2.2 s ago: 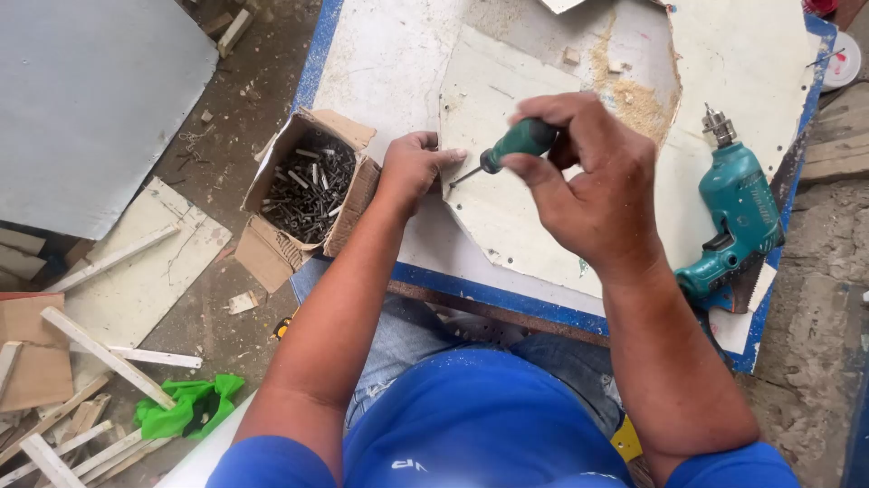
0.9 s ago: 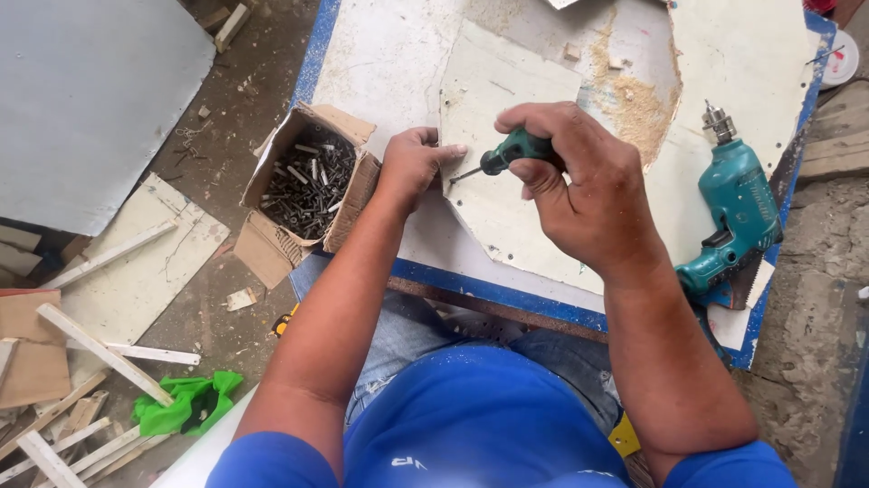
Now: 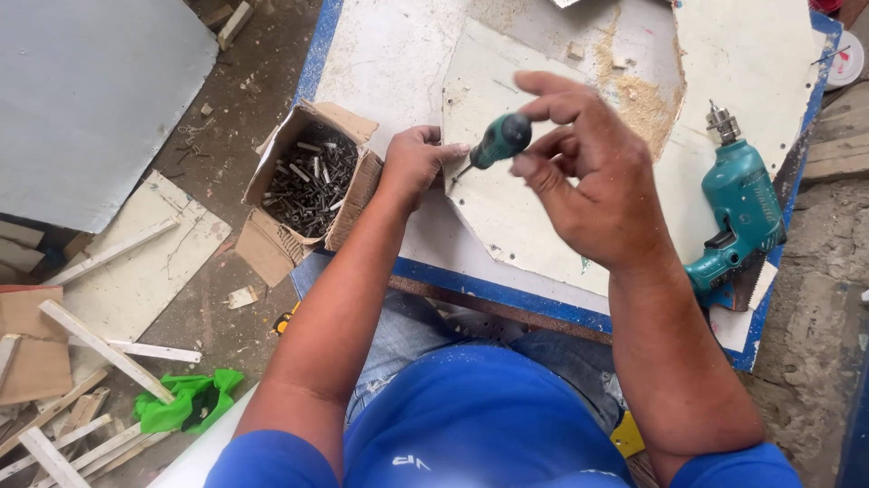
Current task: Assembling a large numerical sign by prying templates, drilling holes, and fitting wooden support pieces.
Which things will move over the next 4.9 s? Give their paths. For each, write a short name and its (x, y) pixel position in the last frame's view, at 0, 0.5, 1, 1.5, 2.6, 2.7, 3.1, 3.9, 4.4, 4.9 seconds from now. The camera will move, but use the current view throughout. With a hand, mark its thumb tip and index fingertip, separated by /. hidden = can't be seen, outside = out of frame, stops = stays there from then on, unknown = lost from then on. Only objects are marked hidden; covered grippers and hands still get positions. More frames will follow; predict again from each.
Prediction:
green-handled screwdriver: (497, 142) (524, 136) (492, 126) (502, 144) (539, 153) (523, 139) (545, 135) (520, 143) (526, 162) (519, 146)
large white plywood numeral: (679, 183) (679, 177) (677, 186) (676, 183) (669, 192) (670, 190) (668, 190) (667, 196) (665, 195) (675, 189)
small dark screw: (454, 180) (452, 177) (458, 186) (455, 178) (462, 180) (463, 180) (469, 180) (480, 181) (488, 181) (473, 177)
right hand: (515, 155)/(528, 119) (539, 133)/(549, 100) (537, 129)/(540, 121) (506, 156)/(483, 91) (488, 183)/(471, 173) (527, 81)/(504, 85) (508, 172)/(459, 124) (558, 56)/(524, 36) (544, 96)/(511, 112) (541, 67)/(527, 53)

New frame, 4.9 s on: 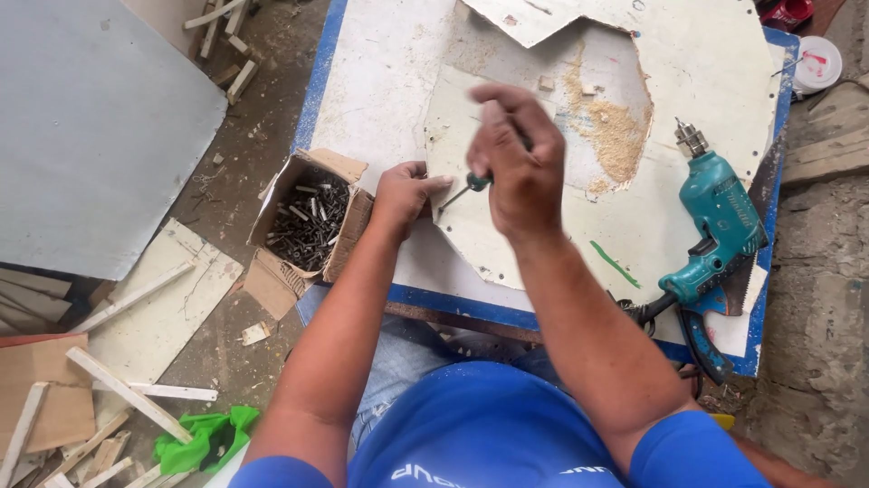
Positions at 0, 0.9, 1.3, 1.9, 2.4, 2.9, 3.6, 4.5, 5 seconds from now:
green-handled screwdriver: (478, 179) (483, 160) (474, 168) (473, 174) (480, 176) (486, 199) (492, 163) (477, 175) (484, 190)
left hand: (454, 181)/(446, 174) (446, 184)/(437, 174) (443, 198)/(436, 179) (451, 184)/(442, 174) (438, 176)/(427, 173) (439, 179)/(428, 172) (448, 189)/(445, 170) (438, 179)/(431, 172) (454, 181)/(440, 172)
right hand: (487, 112)/(475, 101) (445, 169)/(412, 112) (424, 197)/(406, 187) (435, 156)/(402, 102) (434, 209)/(423, 189) (440, 237)/(424, 232) (469, 180)/(416, 155) (432, 190)/(411, 171) (500, 138)/(483, 130)

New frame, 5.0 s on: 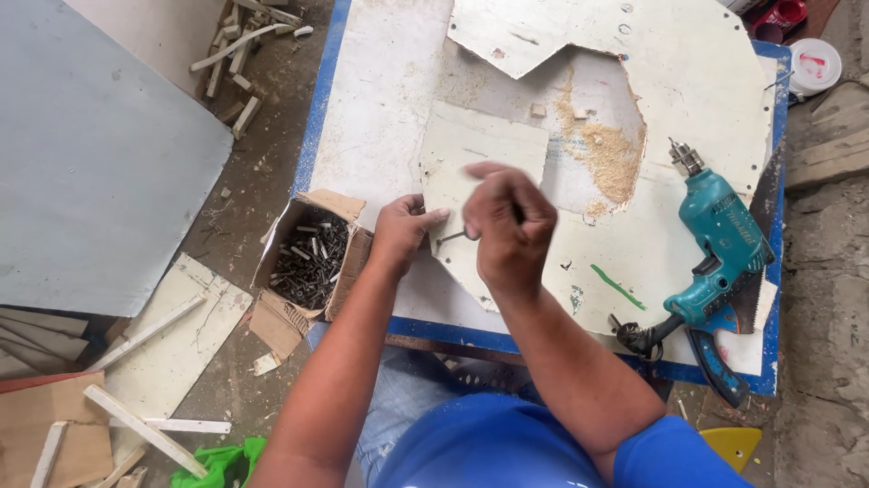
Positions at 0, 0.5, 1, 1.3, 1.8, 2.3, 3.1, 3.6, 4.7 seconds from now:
green-handled screwdriver: (475, 229) (484, 213) (463, 234) (474, 188) (438, 220) (462, 235) (478, 195) (458, 257) (461, 209)
left hand: (452, 210)/(438, 201) (448, 217)/(440, 206) (448, 211)/(437, 200) (449, 215)/(439, 206) (447, 216)/(438, 211) (447, 210)/(437, 208) (452, 217)/(440, 206) (441, 214)/(439, 230) (441, 221)/(437, 211)
right hand: (488, 179)/(471, 172) (443, 207)/(428, 199) (437, 291)/(365, 245) (448, 164)/(438, 146) (398, 249)/(362, 224) (433, 280)/(422, 285) (446, 200)/(425, 177) (412, 295)/(377, 289) (412, 192)/(394, 201)

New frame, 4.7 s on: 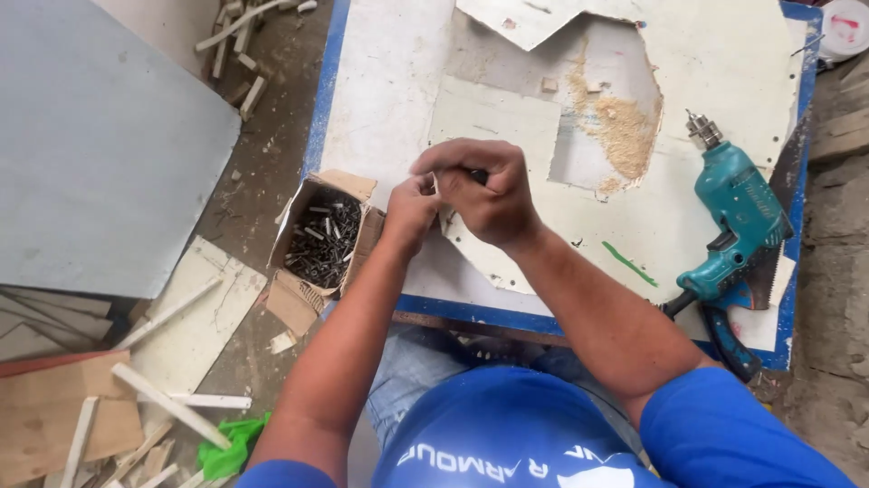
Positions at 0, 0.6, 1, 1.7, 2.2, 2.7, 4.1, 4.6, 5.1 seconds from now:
green-handled screwdriver: (475, 178) (604, 249) (665, 309) (659, 305) (639, 295) (643, 282) (666, 280) stops
large white plywood numeral: (656, 201) (572, 249) (656, 206) (660, 204) (668, 202) stops
left hand: (452, 195)/(448, 185) (435, 139)/(470, 147) (436, 140)/(467, 147) (423, 151)/(428, 159) (484, 203)/(456, 159) (309, 235)/(331, 226) (430, 119)/(437, 129) (443, 133)/(444, 130) (446, 142)/(447, 139)
right hand: (426, 161)/(408, 170) (683, 179)/(684, 171) (718, 272)/(711, 261) (710, 268)/(705, 252) (675, 263)/(665, 248) (630, 262)/(621, 238) (678, 248)/(673, 239) (688, 250)/(684, 236) (695, 256)/(690, 240)

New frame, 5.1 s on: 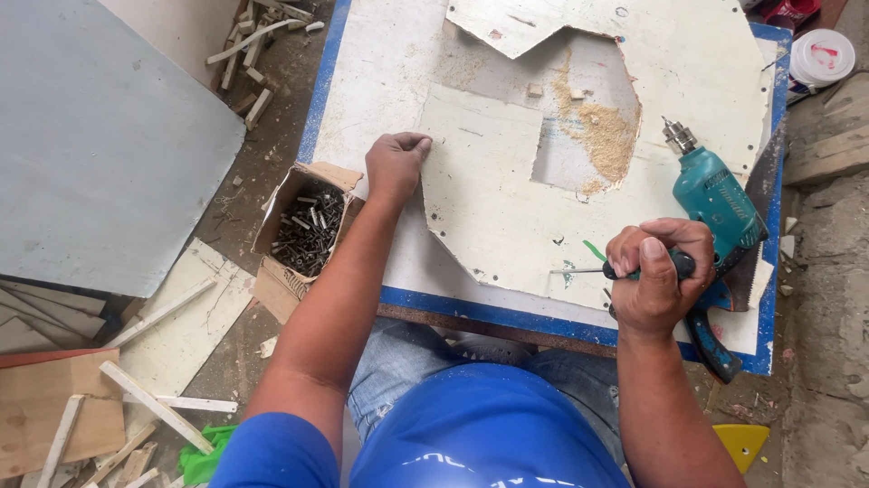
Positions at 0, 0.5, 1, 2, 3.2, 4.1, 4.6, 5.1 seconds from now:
green-handled screwdriver: (625, 268) (615, 262) (559, 166) (444, 104) (453, 92) (441, 92) (430, 85) (435, 83)
left hand: (429, 142)/(430, 139) (427, 145)/(427, 151) (425, 156)/(412, 144) (428, 160)/(415, 150) (420, 153)/(421, 143) (422, 150)/(421, 143) stops
right hand: (653, 242)/(650, 227) (647, 234)/(646, 221) (554, 179)/(599, 119) (441, 113)/(457, 57) (447, 99)/(467, 38) (436, 101)/(452, 40) (429, 91)/(446, 30) (421, 61)/(434, 40)

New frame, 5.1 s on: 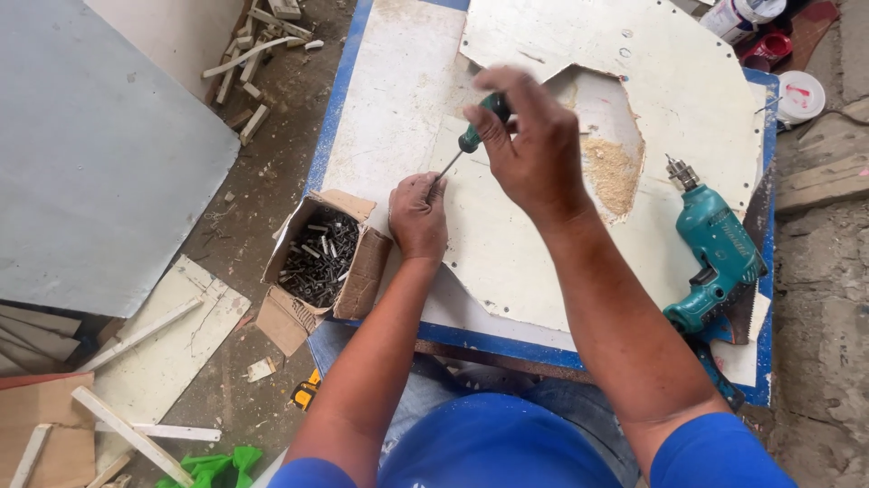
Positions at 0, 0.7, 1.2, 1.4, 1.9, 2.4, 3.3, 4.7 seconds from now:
green-handled screwdriver: (478, 127) (465, 113) (475, 122) (463, 121) (435, 121) (461, 128) hidden hidden
left hand: (442, 181)/(438, 174) (485, 112)/(491, 104) (470, 105)/(469, 117) (500, 140)/(498, 151) (451, 124)/(453, 138) (493, 135)/(484, 137) (470, 136)/(473, 139) (448, 136)/(441, 141)
right hand: (467, 106)/(479, 86) (478, 131)/(453, 84) (481, 106)/(446, 80) (432, 117)/(416, 71) (404, 64)/(386, 54) (431, 79)/(399, 52) (416, 142)/(372, 126) (405, 79)/(384, 52)

